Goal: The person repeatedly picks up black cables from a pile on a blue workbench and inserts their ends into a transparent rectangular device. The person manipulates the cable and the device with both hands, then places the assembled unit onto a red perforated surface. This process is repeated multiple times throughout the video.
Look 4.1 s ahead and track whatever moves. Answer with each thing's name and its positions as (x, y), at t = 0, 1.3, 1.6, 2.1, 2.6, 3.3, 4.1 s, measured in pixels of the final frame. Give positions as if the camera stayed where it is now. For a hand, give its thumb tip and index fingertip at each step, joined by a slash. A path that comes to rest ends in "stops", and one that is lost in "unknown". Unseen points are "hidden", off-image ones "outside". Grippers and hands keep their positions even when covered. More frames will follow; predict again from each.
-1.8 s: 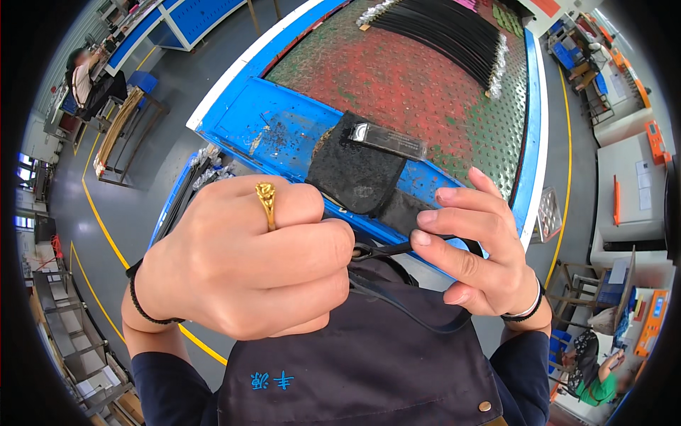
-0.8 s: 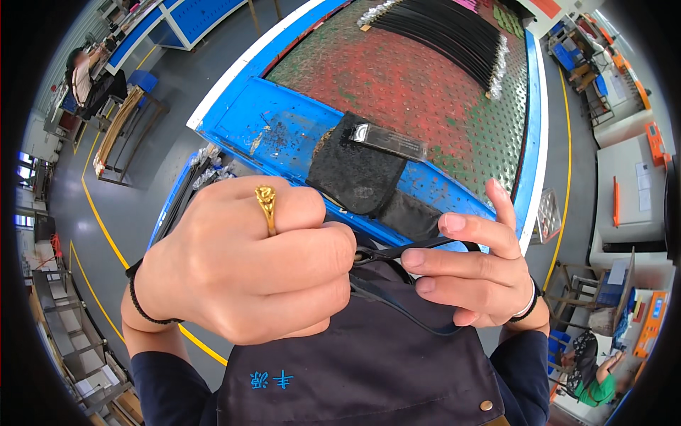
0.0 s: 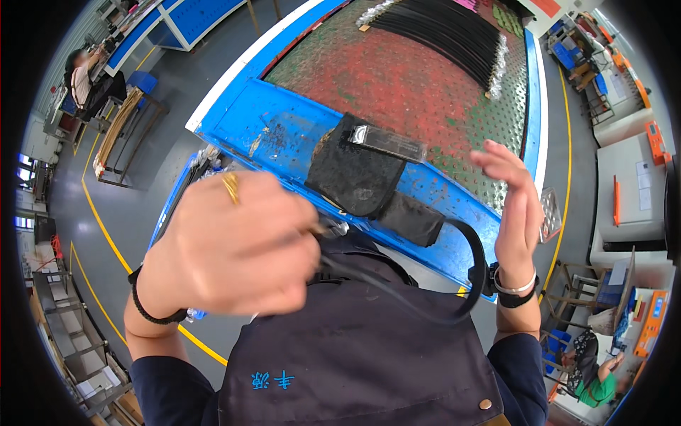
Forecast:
black strap with metal clasps: (479, 266) (379, 23) (338, 15) (299, 18) (435, 138) (412, 159) (431, 149)
transparent rectangular applicator box: (388, 143) (388, 143) (388, 143) (466, 140) (460, 244) (414, 268) (436, 261)
left hand: (289, 250)/(291, 245) (216, 207)/(208, 195) (195, 209)/(187, 193) (183, 193)/(178, 177) (289, 255)/(302, 240) (288, 266)/(299, 259) (283, 264)/(297, 254)
right hand: (514, 193)/(482, 178) (420, 181)/(438, 149) (409, 166)/(422, 140) (504, 158)/(498, 138) (551, 263)/(554, 155) (536, 263)/(541, 145) (556, 249)/(547, 149)

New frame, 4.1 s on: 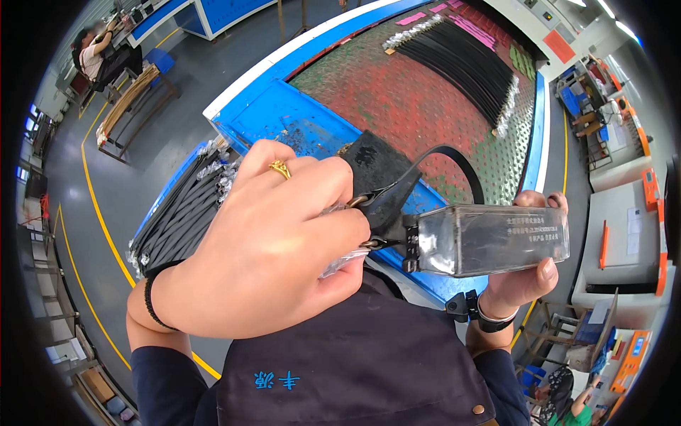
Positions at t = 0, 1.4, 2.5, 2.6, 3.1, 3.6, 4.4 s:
black strap with metal clasps: (468, 170) (486, 155) (467, 64) (482, 71) (511, 79) (519, 87) (472, 140)
transparent rectangular applicator box: (487, 239) (586, 225) (399, 170) stops
left hand: (323, 251)/(344, 241) (309, 237)/(325, 218) (333, 211)/(326, 199) (343, 217)/(340, 206) (360, 247)/(375, 234) (363, 252)/(375, 240) (332, 221)/(332, 208)
right hand: (551, 261)/(548, 185) (594, 254)/(591, 203) (416, 245)/(415, 235) (434, 250)/(433, 234) (401, 289)/(401, 247) (403, 294)/(407, 247) (422, 254)/(422, 246)

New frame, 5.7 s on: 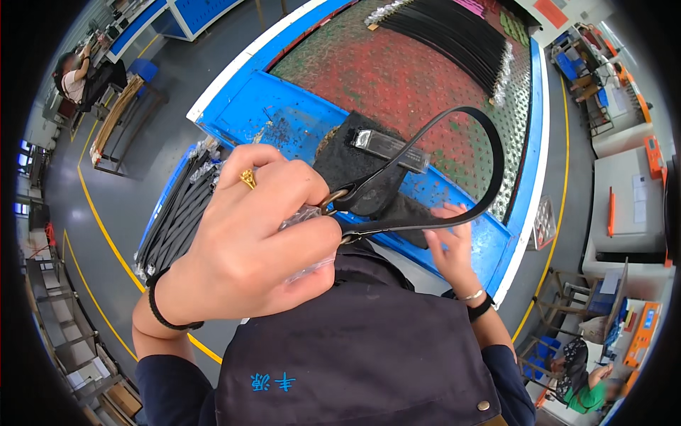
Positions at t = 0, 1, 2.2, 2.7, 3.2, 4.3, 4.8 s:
black strap with metal clasps: (490, 125) (489, 142) outside outside outside (442, 58) (443, 49)
left hand: (307, 250)/(318, 237) (326, 255)/(339, 248) (273, 63)/(285, 71) (323, 63)/(339, 67) (387, 81)/(403, 84) (360, 27)/(359, 26) (370, 27)/(370, 26)
right hand: (428, 235)/(428, 228) (431, 276)/(413, 230) (424, 241)/(426, 231) (409, 167)/(419, 158) (391, 86)/(412, 85) (506, 138)/(507, 140) (495, 112)/(497, 112)

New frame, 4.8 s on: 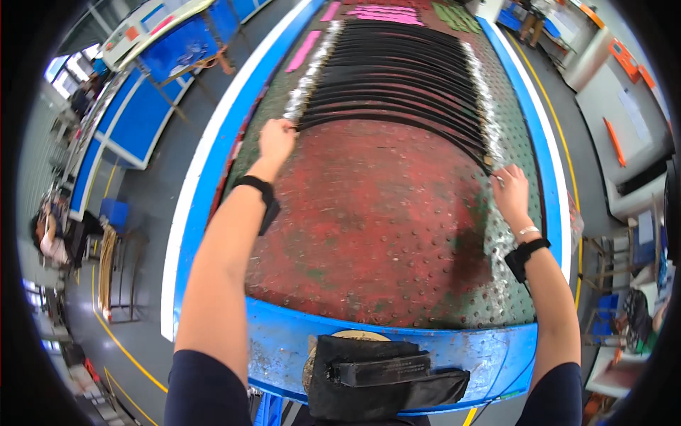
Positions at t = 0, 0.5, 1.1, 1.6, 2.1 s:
right hand: (494, 179)/(496, 177) (489, 163)/(490, 160) (490, 164)/(491, 160) (487, 162)/(488, 159) (489, 160)/(489, 155)

